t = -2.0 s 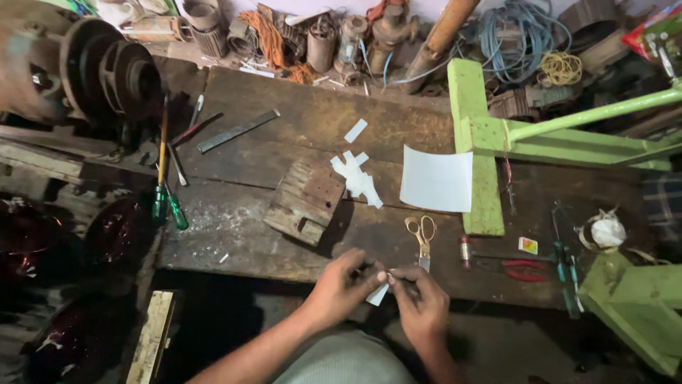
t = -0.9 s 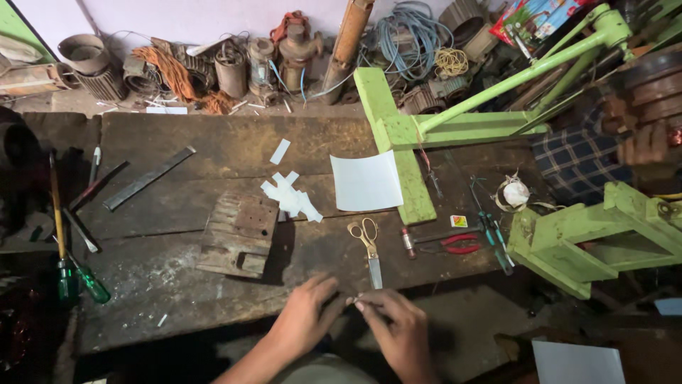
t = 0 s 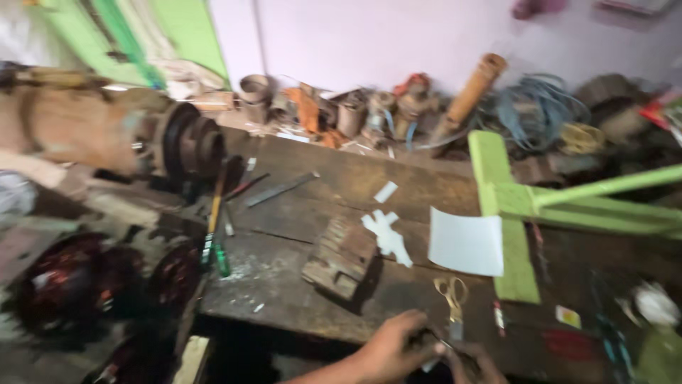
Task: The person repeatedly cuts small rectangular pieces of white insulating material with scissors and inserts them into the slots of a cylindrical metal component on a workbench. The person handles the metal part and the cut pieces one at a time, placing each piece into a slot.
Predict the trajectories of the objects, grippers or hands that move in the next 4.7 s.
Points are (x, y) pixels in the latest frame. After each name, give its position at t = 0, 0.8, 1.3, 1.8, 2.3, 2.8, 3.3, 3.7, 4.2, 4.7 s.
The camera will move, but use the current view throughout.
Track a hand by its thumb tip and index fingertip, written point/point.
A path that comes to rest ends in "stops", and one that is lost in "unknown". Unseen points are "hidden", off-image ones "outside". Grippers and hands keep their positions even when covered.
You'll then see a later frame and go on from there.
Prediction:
gold-handled scissors: (455, 309) (454, 315) (437, 320) (438, 323) (454, 326) (476, 337) (438, 322) (443, 315) (444, 305) (459, 311)
white insulation strip: (433, 361) (423, 317) (417, 294) (417, 296) (434, 307) (437, 329) (415, 294) (416, 296) (412, 291) (409, 295)
left hand: (439, 350)/(435, 336) (416, 316)/(424, 306) (419, 325)/(429, 306) (415, 328)/(427, 310) (426, 340)/(436, 332) (441, 313)/(439, 307) (415, 326)/(428, 306) (412, 330)/(428, 308) (419, 323)/(432, 313) (399, 286)/(397, 277)
right hand: (448, 349)/(450, 345) (436, 312)/(466, 299) (440, 316)/(442, 300) (437, 320)/(438, 305) (432, 316)/(429, 315) (442, 320)/(443, 321) (431, 316)/(444, 310) (433, 306)/(440, 305) (435, 300)/(439, 294) (407, 305)/(414, 286)

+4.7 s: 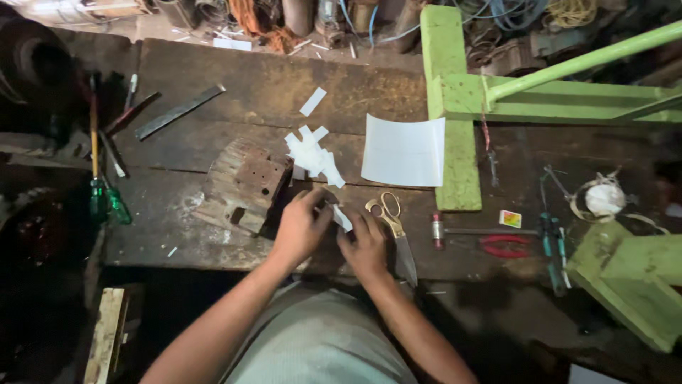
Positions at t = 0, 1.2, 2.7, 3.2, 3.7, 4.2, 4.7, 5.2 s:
white insulation strip: (341, 218) (282, 209) hidden hidden hidden hidden hidden hidden
white insulation strip: hidden hidden (332, 178) (337, 237) (322, 257) (339, 264) (366, 270) (350, 266)
left hand: (329, 210)/(329, 200) (234, 169)/(218, 152) (223, 165)/(222, 182) (283, 252)/(278, 244) (329, 260)/(326, 252) (338, 256)/(332, 250) (358, 262)/(345, 254) (345, 282)/(341, 257)
right hand: (341, 228)/(346, 208) (288, 220)/(290, 194) (318, 202)/(322, 184) (342, 280)/(340, 260) (345, 262)/(345, 254) (354, 262)/(360, 257) (384, 251)/(387, 244) (374, 267)/(377, 258)

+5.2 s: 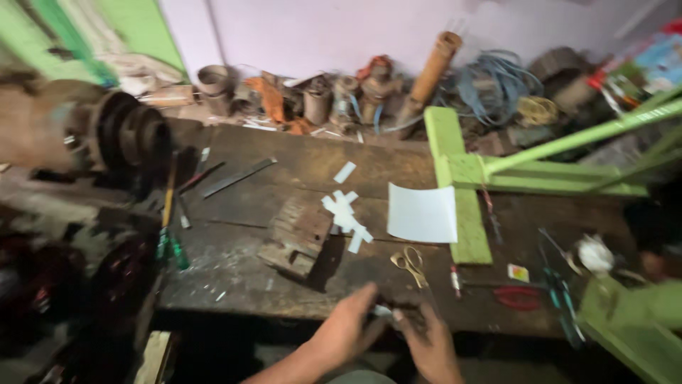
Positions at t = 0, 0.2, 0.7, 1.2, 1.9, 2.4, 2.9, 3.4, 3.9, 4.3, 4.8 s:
gold-handled scissors: (418, 276) (418, 276) (418, 276) (418, 276) (418, 279) (396, 297) (398, 299) (419, 297) (436, 304) (409, 290) (404, 282)
white insulation strip: (383, 311) (389, 324) (384, 337) (390, 347) (382, 299) (379, 274) (379, 274) (394, 281) (400, 298) (380, 270) (380, 272)
left hand: (384, 320)/(380, 297) (379, 327)/(374, 301) (375, 335)/(376, 327) (391, 334)/(388, 322) (392, 276)/(400, 265) (380, 309)/(390, 285) (379, 312)/(390, 286) (385, 312)/(400, 299) (401, 282)/(399, 277) (386, 298)/(391, 288) (378, 302)/(391, 283)
right hand: (401, 317)/(403, 308) (400, 326)/(403, 314) (391, 349)/(392, 340) (406, 341)/(407, 338) (407, 280)/(429, 263) (400, 297)/(401, 280) (402, 301)/(402, 286) (402, 292)/(402, 293) (408, 295)/(407, 294) (403, 284)/(412, 285) (401, 281)/(405, 272)

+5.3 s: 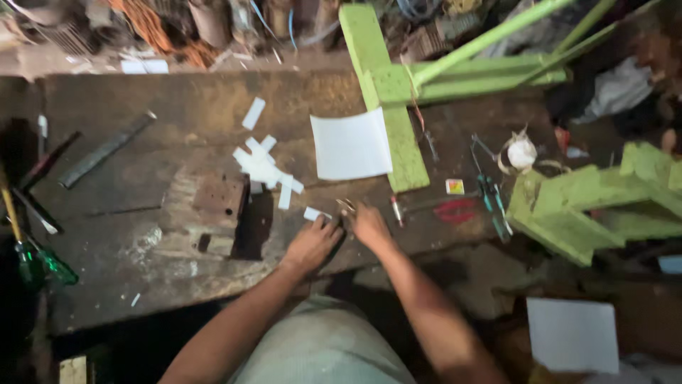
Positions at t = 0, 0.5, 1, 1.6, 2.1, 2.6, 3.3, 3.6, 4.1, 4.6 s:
white insulation strip: (317, 215) (304, 221) (258, 220) hidden hidden hidden hidden hidden hidden hidden
left hand: (335, 241)/(342, 229) (288, 217)/(275, 202) (194, 196)/(176, 181) (192, 195)/(176, 182) (194, 195)/(175, 183) (194, 195)/(178, 184) (180, 187)/(185, 199) (182, 187)/(178, 200) (183, 188)/(176, 199) (294, 262)/(290, 241)
right hand: (345, 207)/(354, 204) (303, 228)/(302, 210) (253, 224)/(253, 205) (250, 229)/(248, 212) (252, 226)/(246, 214) (259, 227)/(256, 211) (246, 233)/(254, 217) (249, 233)/(248, 234) (288, 230)/(288, 209) (319, 256)/(314, 242)

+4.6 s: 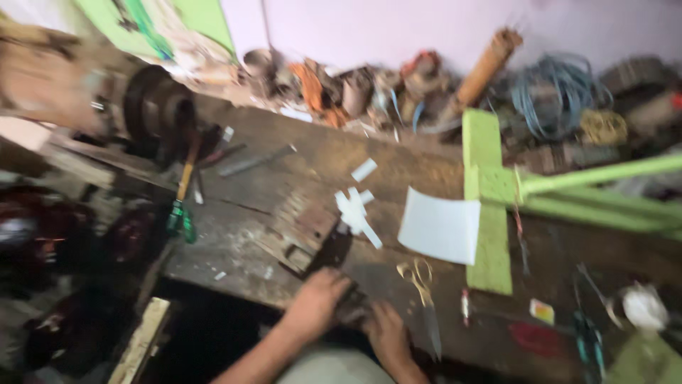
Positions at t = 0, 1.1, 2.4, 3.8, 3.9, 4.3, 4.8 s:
white insulation strip: hidden (375, 303) (360, 340) (353, 338) (357, 332) (367, 340) (373, 265)
left hand: (347, 308)/(352, 286) (371, 295)/(370, 279) (360, 320)/(359, 316) (360, 331)/(363, 323) (362, 323)/(363, 316) (368, 329)/(367, 324) (382, 295)/(397, 281)
right hand: (369, 318)/(369, 302) (394, 288)/(397, 288) (366, 335)/(371, 331) (367, 333)/(372, 332) (369, 328)/(375, 325) (380, 340)/(382, 336) (415, 291)/(439, 274)

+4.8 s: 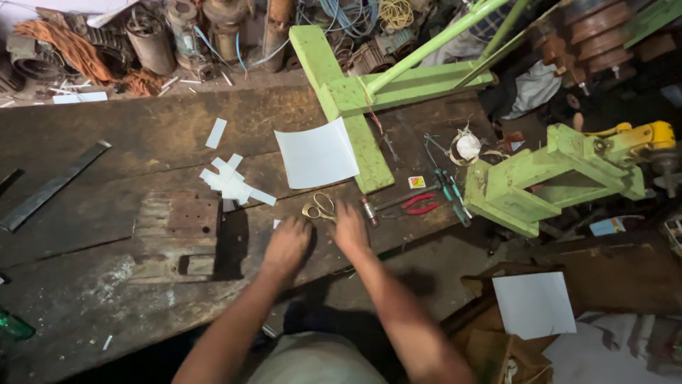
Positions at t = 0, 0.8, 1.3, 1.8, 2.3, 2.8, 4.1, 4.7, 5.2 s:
gold-handled scissors: (329, 215) (323, 225) (330, 215) (347, 237) (337, 227) (319, 238) (333, 223) stops
white insulation strip: (278, 224) (293, 225) (283, 225) (318, 243) (281, 223) (291, 229) (239, 246) hidden hidden
left hand: (299, 244)/(306, 224) (302, 255)/(307, 225) (305, 245)/(316, 225) (312, 237)/(302, 234) (313, 229)/(312, 224) (298, 260)/(304, 235) (168, 228)/(146, 209) (144, 222)/(112, 230) (139, 215)/(148, 237)
right hand: (324, 223)/(336, 197) (318, 225)/(320, 216) (316, 213)/(322, 210) (322, 234)/(320, 233) (324, 223)/(334, 218) (319, 240)/(318, 227) (231, 252)/(231, 239) (208, 250)/(207, 240) (214, 262)/(218, 238)

